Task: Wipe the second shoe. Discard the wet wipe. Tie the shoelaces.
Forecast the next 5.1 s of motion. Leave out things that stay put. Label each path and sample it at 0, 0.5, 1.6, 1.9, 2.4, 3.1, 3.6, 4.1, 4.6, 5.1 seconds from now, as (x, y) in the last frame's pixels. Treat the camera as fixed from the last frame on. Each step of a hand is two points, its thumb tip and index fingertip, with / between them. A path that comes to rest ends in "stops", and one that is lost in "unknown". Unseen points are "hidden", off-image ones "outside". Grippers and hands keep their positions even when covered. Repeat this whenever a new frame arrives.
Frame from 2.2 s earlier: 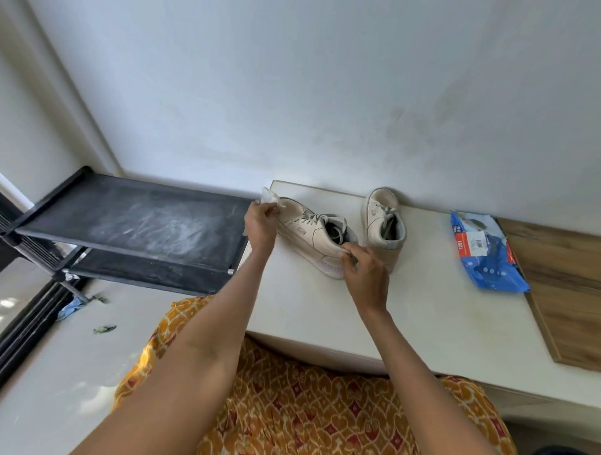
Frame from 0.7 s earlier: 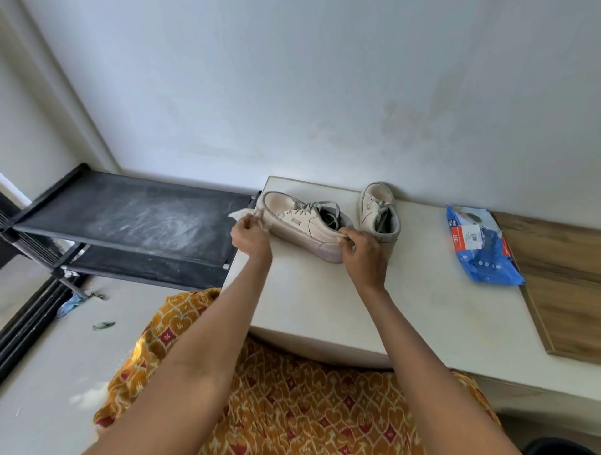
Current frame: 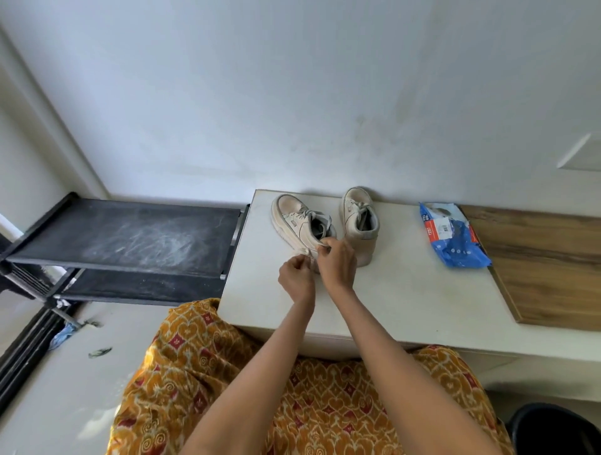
beige sneaker: (303, 230) (292, 240) stops
beige sneaker: (359, 224) (359, 224) (359, 224) (359, 224) (359, 224) (359, 224) (359, 224) (359, 235) (358, 303) (364, 305)
white wet wipe: (306, 257) (322, 287) outside outside outside hidden hidden hidden hidden hidden
left hand: (306, 263)/(311, 261) (324, 296)/(331, 297) outside outside (550, 437)/(534, 439) (518, 348)/(543, 364) (355, 234)/(361, 235) (353, 221)/(352, 210) (356, 276)/(360, 280) (360, 285)/(366, 286)
right hand: (324, 247)/(323, 239) (332, 261)/(322, 250) outside outside outside (562, 364)/(552, 377) (388, 229)/(382, 230) (370, 233)/(377, 221) (375, 287)/(372, 274) (384, 277)/(391, 278)

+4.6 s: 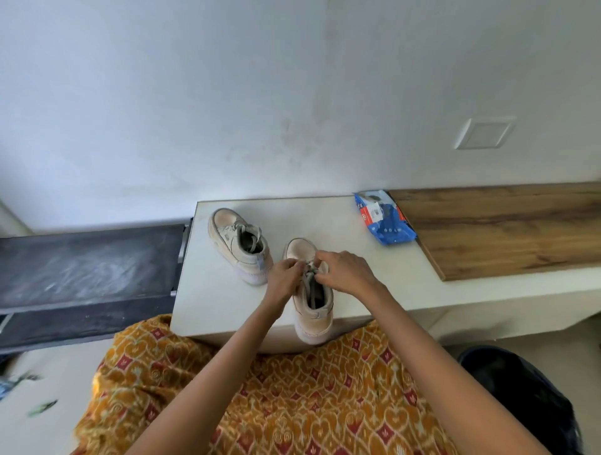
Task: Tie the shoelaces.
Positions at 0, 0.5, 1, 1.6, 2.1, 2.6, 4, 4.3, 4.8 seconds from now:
beige sneaker: (310, 291) (315, 290) (319, 291) (316, 289) (321, 289) (322, 290) (310, 303) (311, 306) (312, 316)
left hand: (301, 264)/(305, 268) (305, 271)/(309, 271) (327, 273)/(317, 278) (278, 255)/(286, 244) (278, 255)/(280, 247) (278, 240)/(277, 250) (294, 285)/(290, 286) (293, 277)/(288, 298) (299, 144)/(296, 179)
right hand: (318, 270)/(315, 260) (324, 260)/(330, 260) (327, 241)/(320, 236) (329, 278)/(329, 272) (338, 264)/(347, 273) (377, 214)/(376, 231) (327, 288)/(331, 298) (342, 253)/(342, 272) (325, 185)/(311, 174)

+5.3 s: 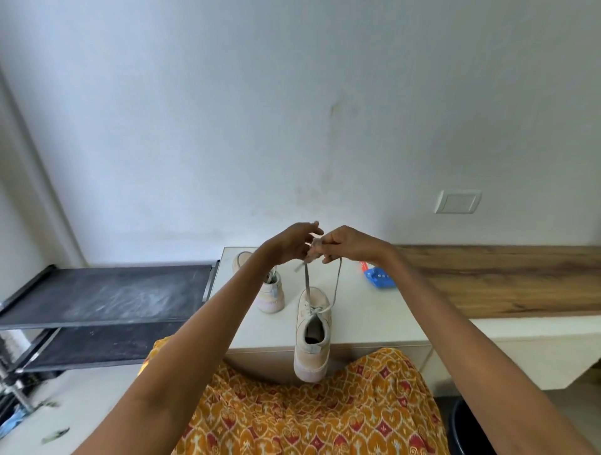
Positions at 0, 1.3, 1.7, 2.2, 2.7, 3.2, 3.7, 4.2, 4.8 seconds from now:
left hand: (318, 225)/(323, 238) (253, 279)/(252, 279) (312, 309)/(307, 312) (309, 302)/(309, 311) (317, 315)/(312, 311) (312, 307)/(309, 314) (310, 309)/(315, 316) (318, 309)/(315, 314) (318, 308)/(317, 314)
right hand: (313, 250)/(309, 257) (368, 311)/(369, 310) (336, 313)/(333, 314) (338, 309)/(344, 313) (323, 318)/(327, 319) (329, 306)/(332, 305) (334, 310)/(334, 313) (351, 258)/(349, 270) (334, 299)/(334, 310)

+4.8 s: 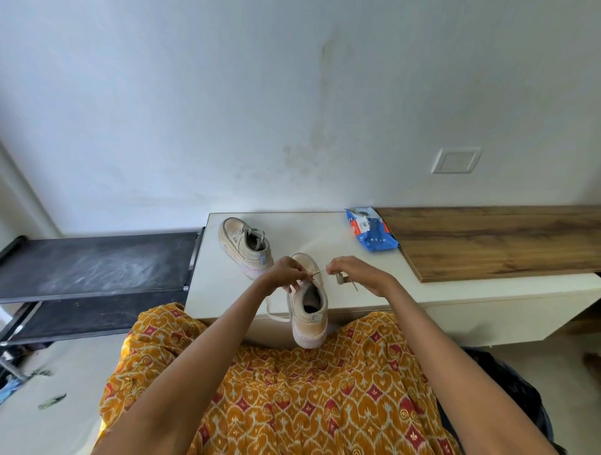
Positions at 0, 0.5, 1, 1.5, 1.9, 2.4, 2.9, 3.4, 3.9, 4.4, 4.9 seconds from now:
beige sneaker: (308, 299) (308, 300) (308, 300) (308, 300) (308, 299) (308, 299) (308, 298) (309, 300) (305, 288) stops
left hand: (308, 275)/(308, 281) (308, 276)/(307, 282) (308, 275)/(307, 281) (308, 274)/(306, 282) (308, 275)/(304, 283) (306, 280)/(303, 280) (305, 277)/(305, 275) (310, 283)/(310, 283) (304, 264)/(305, 264) (302, 264)/(301, 266) (305, 265)/(306, 263)
right hand: (326, 266)/(325, 277) (333, 288)/(332, 291) (335, 270)/(338, 286) (322, 268)/(323, 276) (315, 277)/(316, 271) (319, 258)/(320, 260) (313, 276)/(305, 275) (328, 265)/(325, 266) (311, 263)/(315, 275) (310, 263)/(315, 260) (315, 260)/(313, 262)

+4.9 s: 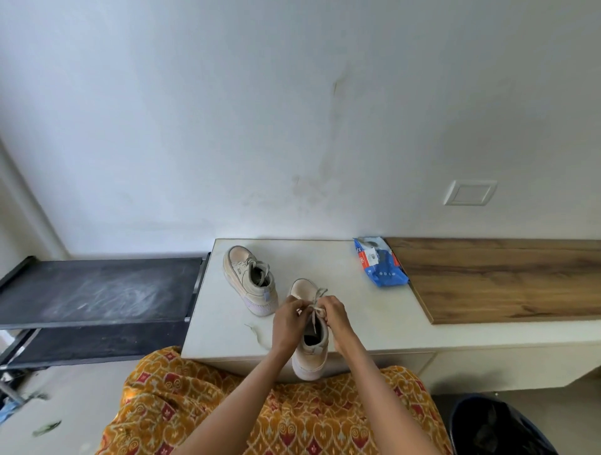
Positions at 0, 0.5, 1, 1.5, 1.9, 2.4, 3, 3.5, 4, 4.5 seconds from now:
left hand: (310, 306)/(311, 302) (312, 306)/(314, 303) (313, 307)/(315, 303) (314, 306)/(309, 316) (316, 307)/(313, 312) (311, 306)/(307, 313) (285, 262)/(289, 277) (309, 311)/(306, 297) (309, 309)/(306, 306) (303, 300)/(304, 310)
right hand: (320, 301)/(318, 304) (325, 300)/(325, 295) (322, 304)/(320, 304) (305, 304)/(304, 287) (318, 309)/(318, 306) (312, 312)/(310, 309) (315, 309)/(314, 306) (316, 309)/(313, 306) (314, 308)/(313, 306) (311, 302)/(316, 300)

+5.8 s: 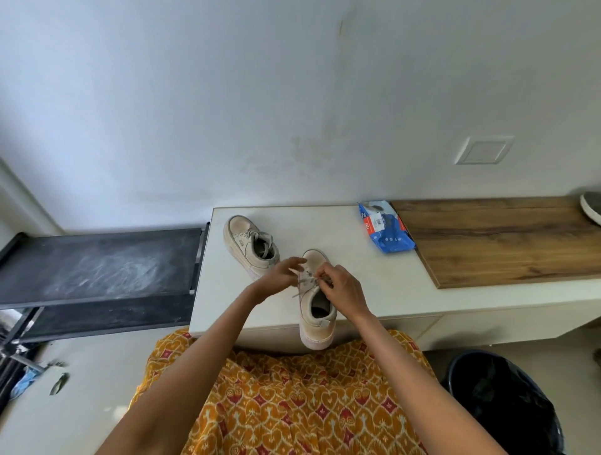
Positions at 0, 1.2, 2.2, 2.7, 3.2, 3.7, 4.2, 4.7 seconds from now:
left hand: (297, 281)/(306, 264) (318, 277)/(313, 285) (313, 280)/(312, 287) (315, 275)/(317, 282) (312, 282)/(314, 283) (309, 278)/(312, 282) (312, 279)/(311, 286) (295, 269)/(303, 277)
right hand: (319, 278)/(319, 274) (324, 280)/(327, 284) (326, 276)/(332, 288) (321, 276)/(319, 276) (314, 276)/(319, 277) (319, 274)/(319, 280) (328, 280)/(331, 289) (328, 301)/(328, 291)

